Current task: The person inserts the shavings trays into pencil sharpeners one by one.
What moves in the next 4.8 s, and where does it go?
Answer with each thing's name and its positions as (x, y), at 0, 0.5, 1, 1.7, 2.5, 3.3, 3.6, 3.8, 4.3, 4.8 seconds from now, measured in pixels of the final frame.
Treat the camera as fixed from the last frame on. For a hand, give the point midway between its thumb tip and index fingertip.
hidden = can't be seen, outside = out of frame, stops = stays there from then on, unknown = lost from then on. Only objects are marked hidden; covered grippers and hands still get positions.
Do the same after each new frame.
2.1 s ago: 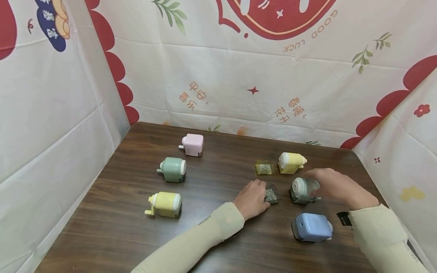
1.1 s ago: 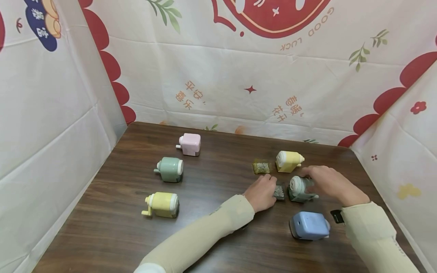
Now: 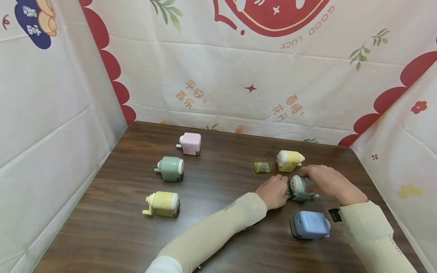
left hand: (294, 189) (299, 188) (292, 175) (286, 192) (295, 197) (294, 199) (292, 200) (291, 199) (280, 188) (265, 175)
right hand: (311, 186) (311, 186) (311, 186) (311, 187) (311, 186) (312, 186) (312, 186) (311, 185) (309, 163) (303, 147)

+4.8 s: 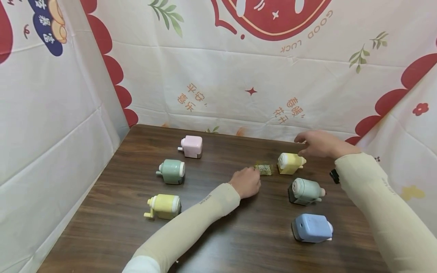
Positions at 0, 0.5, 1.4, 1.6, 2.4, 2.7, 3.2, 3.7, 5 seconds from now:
translucent yellow shavings tray: (264, 169) (264, 169) (264, 166) (265, 166) (273, 167) (274, 166) (277, 167) (275, 166) hidden
left hand: (266, 178) (268, 165) (268, 164) (270, 163) (277, 165) (278, 165) (284, 164) (276, 162) unknown
right hand: (304, 149) (299, 153) (297, 160) stops

